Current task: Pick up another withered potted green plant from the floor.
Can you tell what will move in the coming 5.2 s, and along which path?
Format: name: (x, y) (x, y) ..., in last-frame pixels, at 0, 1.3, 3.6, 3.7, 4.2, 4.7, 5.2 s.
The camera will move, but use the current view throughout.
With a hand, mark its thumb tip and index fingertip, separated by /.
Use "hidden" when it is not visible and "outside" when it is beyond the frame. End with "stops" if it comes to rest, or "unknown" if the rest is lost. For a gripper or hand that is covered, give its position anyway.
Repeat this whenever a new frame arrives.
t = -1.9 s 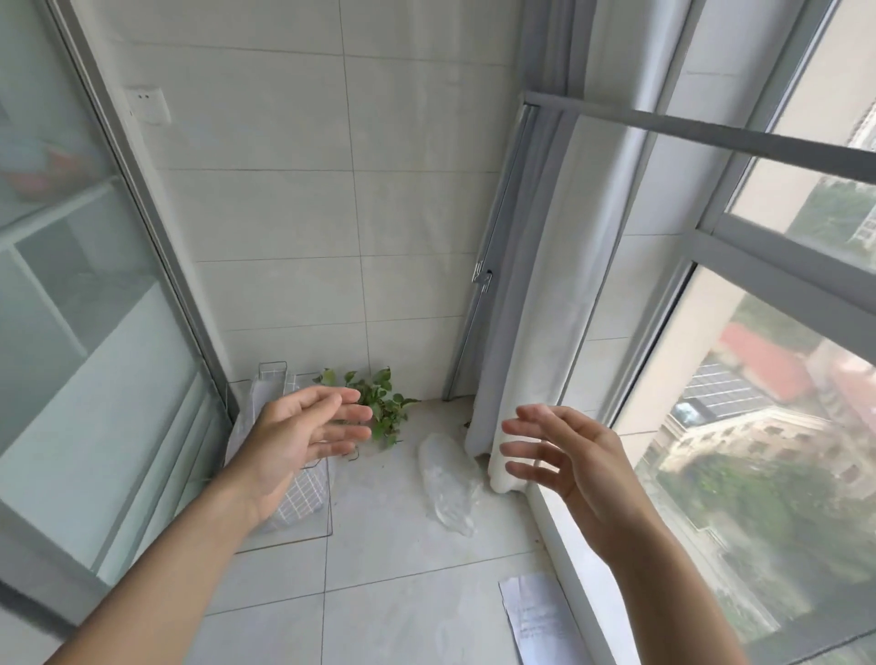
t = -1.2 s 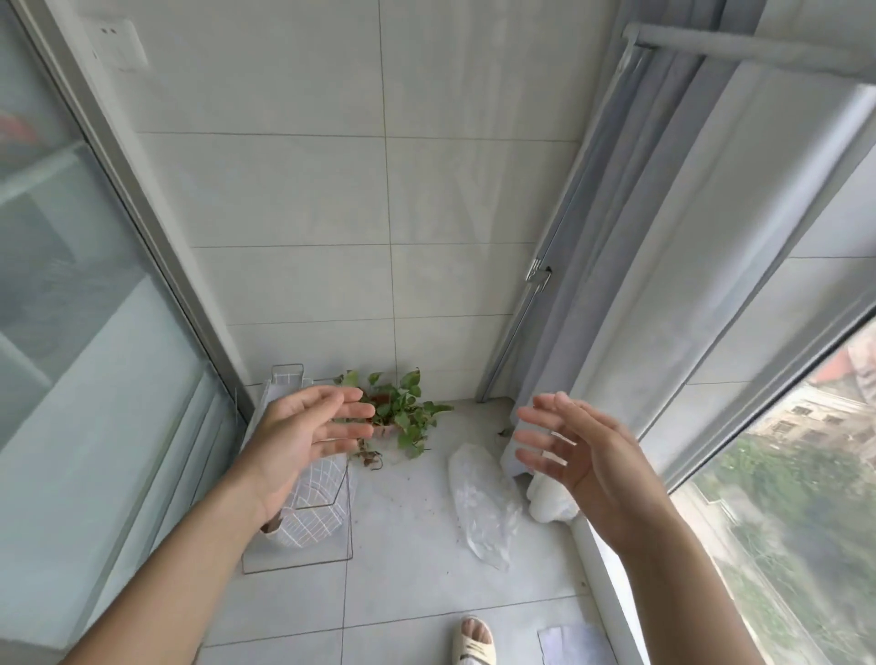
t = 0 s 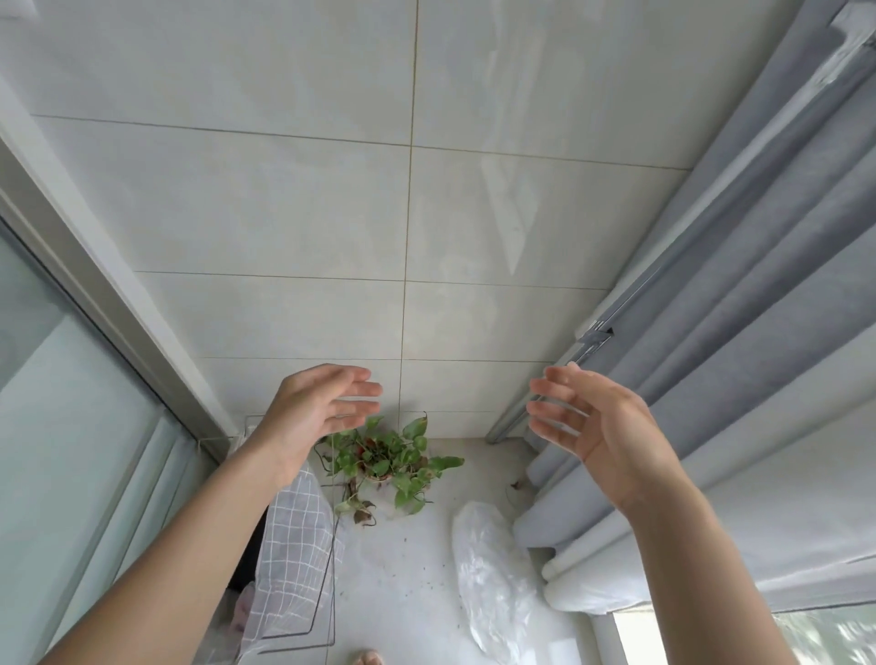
withered green plant in pink pot: (385, 462) (385, 462) (383, 457) (383, 456) (383, 455) (394, 440) (430, 423)
left hand: (351, 372)/(368, 376) (355, 333)/(363, 338) (368, 482)/(366, 480) (368, 481)/(364, 478) (369, 476)/(368, 470) (388, 467)/(382, 451) (412, 435)/(411, 423)
right hand: (564, 367)/(545, 375) (494, 321)/(483, 325) (401, 474)/(401, 473) (399, 471)/(399, 468) (398, 465)/(394, 460) (413, 449)/(410, 443) (445, 424)/(453, 420)

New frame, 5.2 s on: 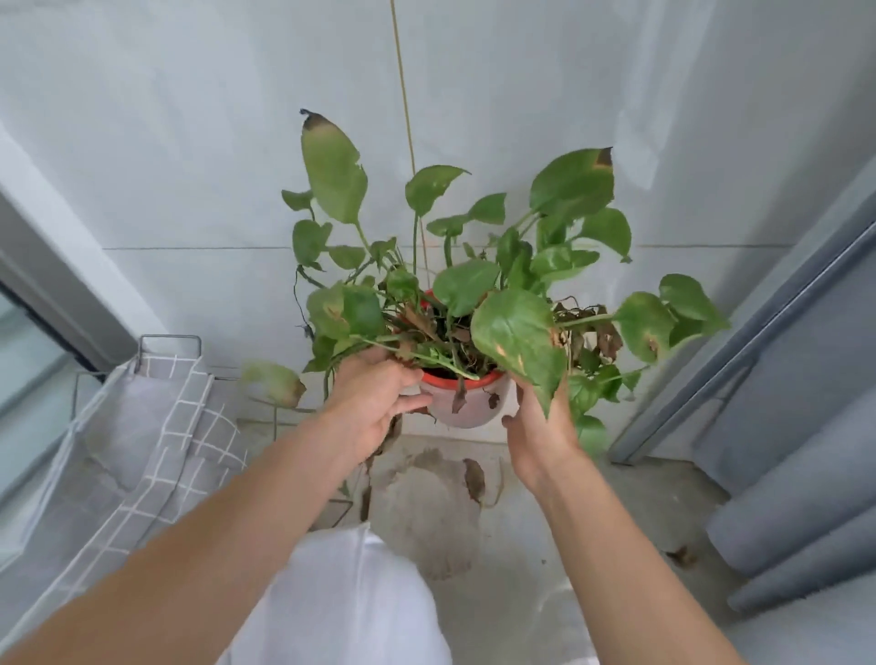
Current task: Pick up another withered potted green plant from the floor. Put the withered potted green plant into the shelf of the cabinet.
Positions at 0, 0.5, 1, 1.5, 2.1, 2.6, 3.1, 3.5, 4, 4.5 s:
withered green plant in pink pot: (460, 346) (546, 266) (500, 267) (451, 268) (439, 246) (479, 237) (456, 235) outside hidden hidden
left hand: (420, 380)/(422, 353) (475, 314)/(471, 265) (445, 312)/(430, 292) (413, 308)/(426, 298) (401, 304)/(442, 298) (410, 300)/(445, 290) (426, 315)/(442, 290) (374, 105)/(406, 87) unknown
right hand: (500, 356)/(522, 344) (603, 270)/(610, 272) (570, 255)/(578, 251) (524, 230)/(544, 230) (512, 345)/(514, 370) (549, 304)/(510, 293) (521, 292)/(484, 267) (507, 123)/(463, 111) unknown

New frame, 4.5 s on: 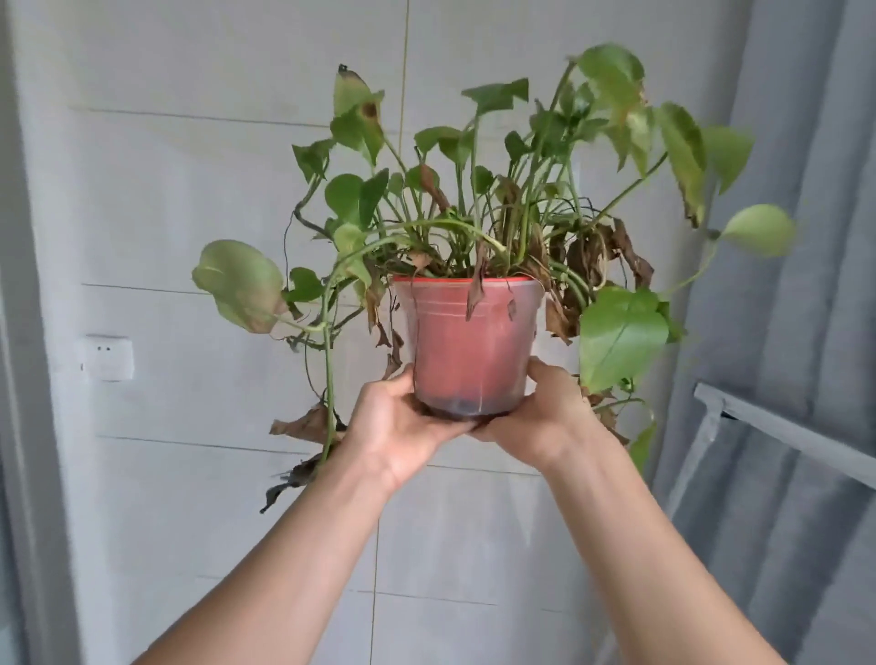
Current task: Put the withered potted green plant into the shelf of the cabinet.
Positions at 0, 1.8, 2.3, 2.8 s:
withered green plant in pink pot: (472, 281) (754, 82) hidden hidden
left hand: (434, 370)/(455, 345) (628, 283)/(712, 275) unknown
right hand: (513, 354)/(481, 356) outside/(703, 301) unknown

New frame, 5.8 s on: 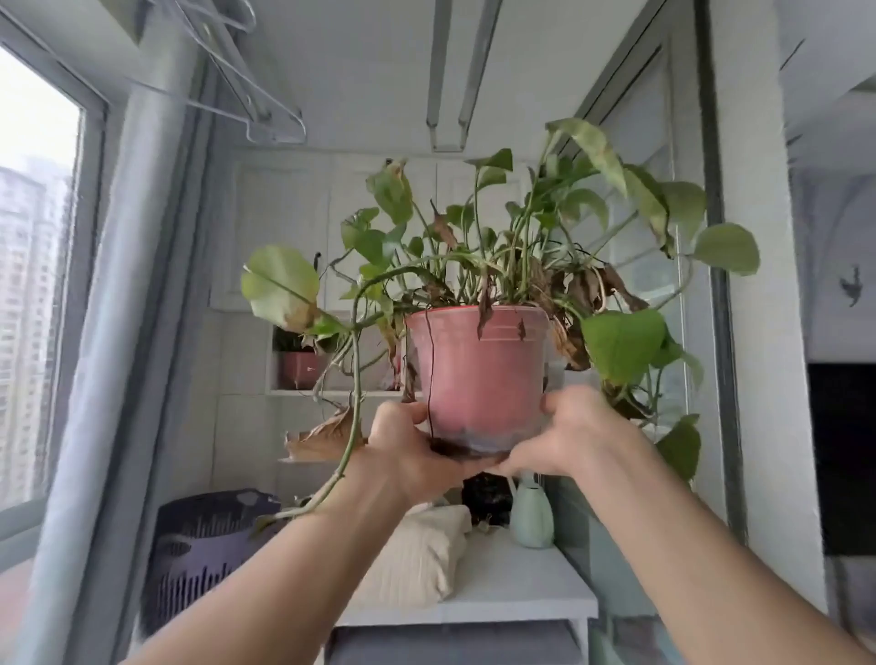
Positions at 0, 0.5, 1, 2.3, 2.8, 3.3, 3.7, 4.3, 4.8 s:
withered green plant in pink pot: (479, 310) (497, 354) (473, 348) (463, 345) (449, 342) (439, 347) (436, 347) (435, 353) (436, 354)
left hand: (449, 414)/(488, 423) (475, 418)/(503, 427) (466, 395)/(490, 404) (449, 375)/(463, 379) (438, 372)/(449, 367) (431, 365)/(436, 368) (424, 362)/(426, 366) (426, 369)/(423, 373) (437, 366)/(429, 367)
right hand: (534, 408)/(490, 405) (525, 419)/(503, 417) (482, 395)/(490, 410) (476, 376)/(463, 376) (464, 355)/(459, 358) (437, 372)/(445, 363) stops

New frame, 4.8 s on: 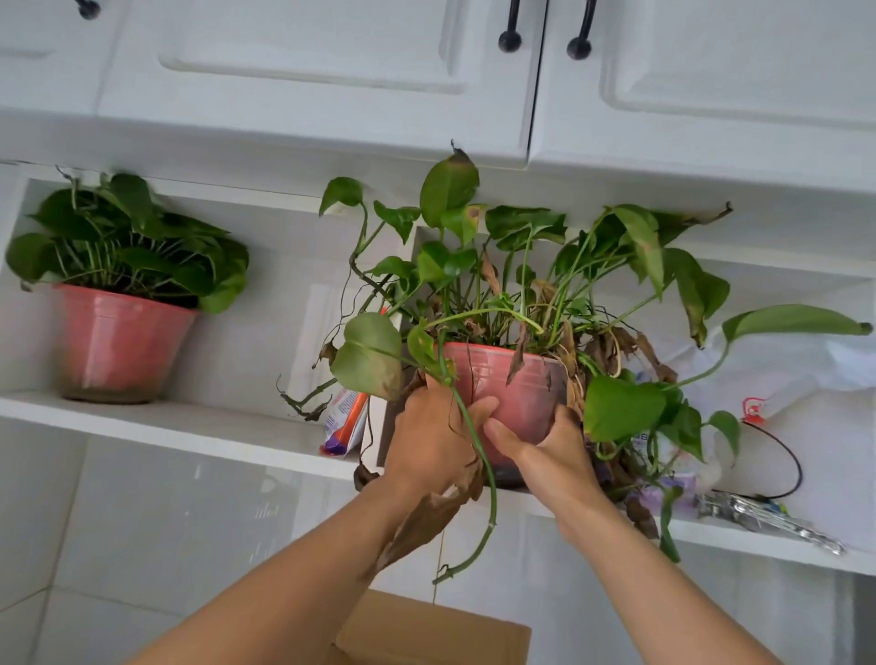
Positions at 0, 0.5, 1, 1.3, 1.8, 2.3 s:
left hand: (501, 393)/(470, 391) (485, 393)/(465, 404) (483, 394)/(459, 381) (474, 403)/(448, 377) (471, 424)/(464, 367) (471, 464)/(472, 413)
right hand: (484, 428)/(518, 390) (479, 419)/(498, 409) (477, 417)/(490, 409) (489, 443)/(530, 406) (495, 464)/(525, 393) (499, 471)/(516, 413)

